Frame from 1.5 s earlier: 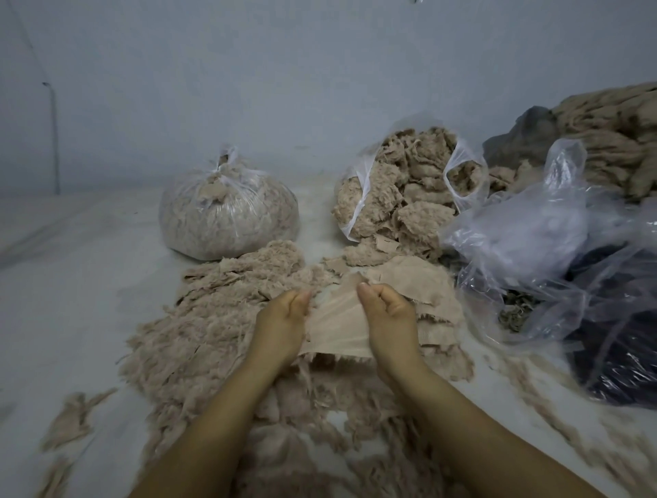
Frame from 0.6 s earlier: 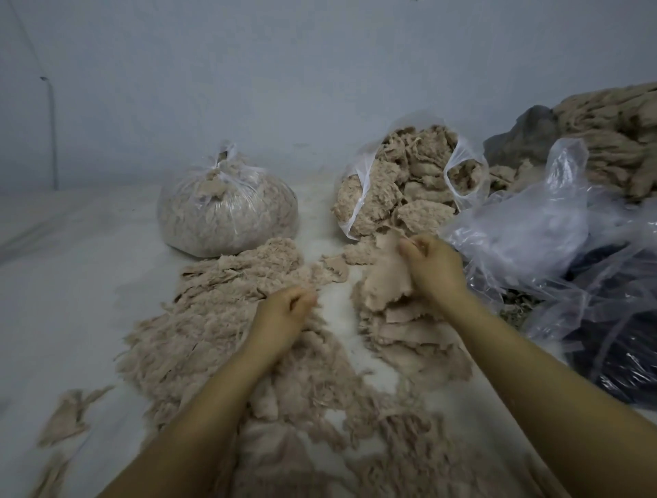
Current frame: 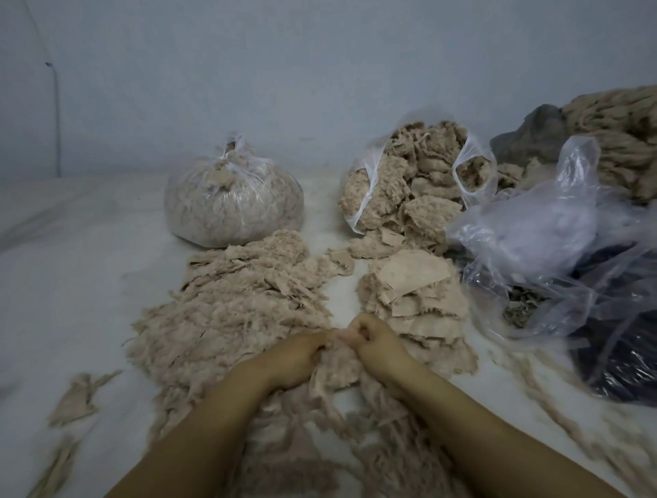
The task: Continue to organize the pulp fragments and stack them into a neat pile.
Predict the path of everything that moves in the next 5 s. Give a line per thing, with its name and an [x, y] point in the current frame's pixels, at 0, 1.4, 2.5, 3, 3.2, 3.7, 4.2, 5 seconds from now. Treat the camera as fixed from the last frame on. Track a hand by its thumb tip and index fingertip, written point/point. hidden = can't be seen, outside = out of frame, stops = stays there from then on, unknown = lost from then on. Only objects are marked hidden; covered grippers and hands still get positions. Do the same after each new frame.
beige pulp sheet fragment: [337, 365] [376, 332] [332, 309] [349, 320] [349, 322] [341, 314] [368, 318] [307, 290]
left hand: [328, 349]/[346, 331] [322, 316]/[314, 329] [340, 286]/[348, 287] [326, 279]/[339, 285] [349, 292]/[349, 292] [312, 271]/[312, 298] [324, 254]/[332, 278] [306, 241]/[310, 259]
right hand: [339, 327]/[350, 337] [402, 282]/[398, 268] [362, 285]/[357, 296] [362, 281]/[359, 295] [354, 279]/[351, 293] [359, 277]/[349, 283] [352, 268]/[348, 276] [346, 331]/[353, 347]

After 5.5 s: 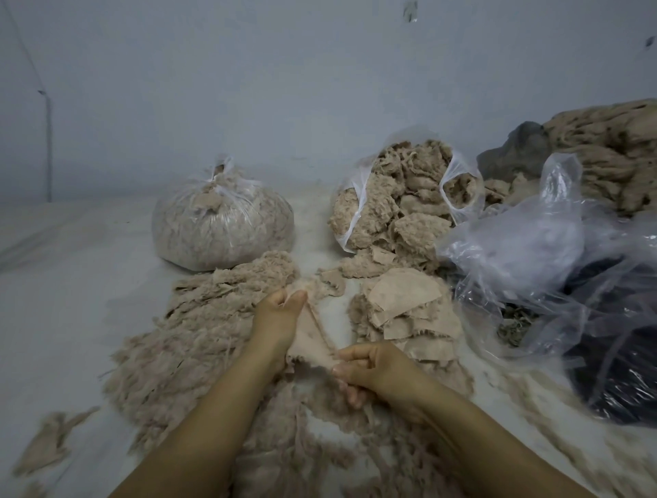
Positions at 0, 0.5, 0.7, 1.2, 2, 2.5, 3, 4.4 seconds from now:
beige pulp sheet fragment: [310, 337] [326, 366] [314, 371] [312, 367] [404, 293] stops
left hand: [301, 292]/[297, 310] [352, 328]/[333, 336] [347, 334]/[325, 337] [331, 326]/[328, 340] [338, 286]/[344, 292] [339, 321]/[347, 317] [280, 385]/[291, 373] [272, 363]/[292, 333]
right hand: [331, 374]/[330, 365] [352, 302]/[359, 316] [370, 292]/[372, 308] [346, 303]/[344, 320] [423, 253]/[422, 271] [384, 310]/[381, 314] [313, 382]/[314, 391] [298, 376]/[307, 382]

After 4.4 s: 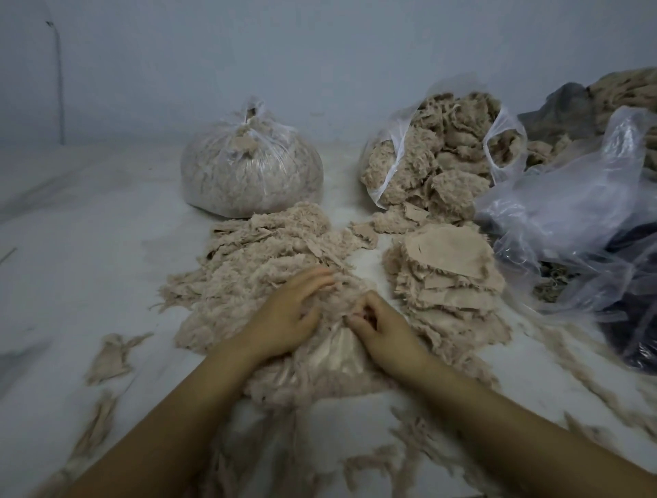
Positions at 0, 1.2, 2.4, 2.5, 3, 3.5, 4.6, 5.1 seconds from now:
beige pulp sheet fragment: [335, 344] [375, 301] [364, 287] [386, 286] [400, 304] [444, 243] [451, 240] [451, 240]
beige pulp sheet fragment: hidden hidden hidden hidden hidden hidden [320, 359] [366, 344]
left hand: [321, 301]/[340, 275] [376, 246]/[386, 256] [354, 239]/[365, 249] [374, 244]/[387, 255] [393, 256]/[399, 270] [372, 290]/[366, 285] [319, 291]/[326, 294] [354, 313]/[349, 290]
right hand: [345, 315]/[355, 320] [398, 273]/[372, 287] [418, 286]/[399, 321] [414, 278]/[380, 296] [403, 256]/[394, 275] [470, 216]/[485, 208] [321, 372]/[329, 353] [375, 292]/[379, 300]

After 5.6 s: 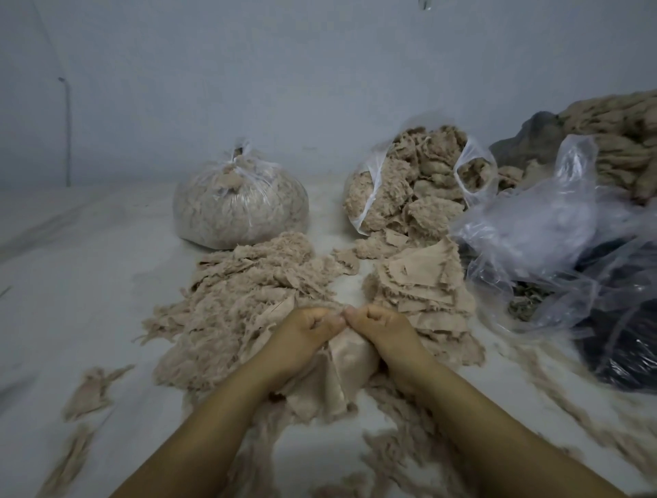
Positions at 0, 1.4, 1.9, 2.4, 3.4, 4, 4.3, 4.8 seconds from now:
beige pulp sheet fragment: [334, 370] [333, 345] [318, 326] [366, 299] [427, 264] stops
beige pulp sheet fragment: hidden hidden hidden hidden [348, 330] [363, 336] [350, 332] [363, 338]
left hand: [345, 313]/[345, 337] [337, 322]/[340, 327] [330, 297]/[335, 307] [353, 299]/[350, 320] [333, 257]/[340, 270] [359, 317]/[362, 315] [347, 313]/[352, 311] [347, 307]/[354, 315]
right hand: [340, 306]/[345, 329] [370, 293]/[378, 329] [380, 291]/[368, 332] [383, 263]/[380, 279] [347, 304]/[355, 300] [372, 299]/[369, 308] [356, 334]/[354, 306] [364, 296]/[361, 318]

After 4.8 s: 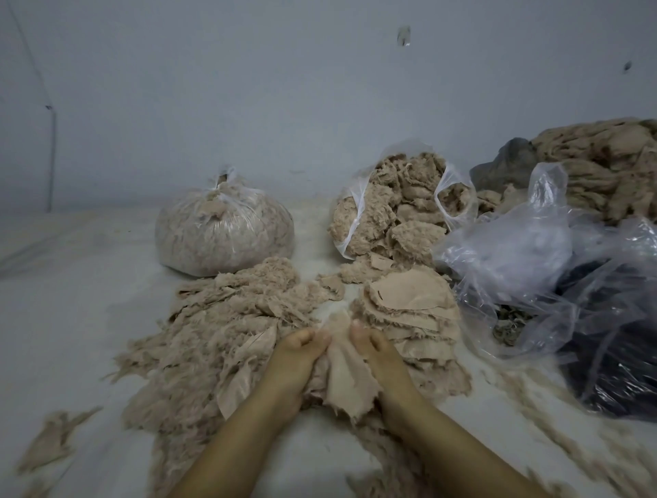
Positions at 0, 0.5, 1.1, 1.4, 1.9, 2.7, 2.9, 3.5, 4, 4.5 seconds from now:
beige pulp sheet fragment: [346, 370] [334, 384] [327, 376] [311, 358] [392, 301] [404, 308] stops
beige pulp sheet fragment: hidden hidden hidden hidden hidden [314, 393] [319, 399] [334, 412] [361, 378] [339, 392]
left hand: [329, 337]/[337, 345] [356, 340]/[344, 340] [323, 324]/[323, 337] [323, 309]/[330, 325] [288, 309]/[285, 336] [264, 366]/[283, 355] [260, 366]/[280, 351] [307, 385]/[317, 360] [332, 372]/[327, 395] [323, 346]/[339, 350]
right hand: [346, 325]/[343, 348] [343, 343]/[334, 348] [338, 333]/[338, 352] [341, 323]/[330, 344] [400, 250]/[402, 268] [348, 396]/[366, 404] [361, 406]/[376, 418] [348, 416]/[346, 421] [381, 320]/[380, 330] [358, 344]/[351, 349]

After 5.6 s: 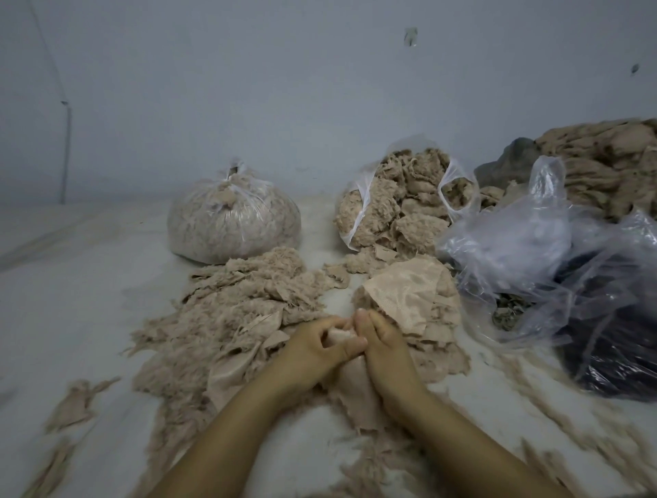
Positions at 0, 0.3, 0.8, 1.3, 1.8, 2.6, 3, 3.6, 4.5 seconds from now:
beige pulp sheet fragment: [354, 378] [312, 366] [337, 377] [330, 340] [324, 323] [371, 296] [411, 280] [405, 282] [405, 282]
crumpled beige pulp scrap: hidden hidden hidden hidden hidden hidden hidden [297, 374] [337, 325]
left hand: [369, 338]/[364, 330] [315, 313]/[315, 330] [374, 343]/[367, 340] [324, 297]/[332, 309] [310, 283]/[322, 294] [334, 267]/[330, 300] [356, 273]/[359, 280] [295, 379]/[298, 343] [327, 327]/[338, 324]
right hand: [353, 311]/[346, 334] [383, 320]/[375, 344] [347, 316]/[343, 332] [328, 353]/[345, 370] [319, 365]/[324, 365] [393, 275]/[388, 281] [469, 267]/[462, 294] [391, 403]/[429, 423] [356, 351]/[360, 373]

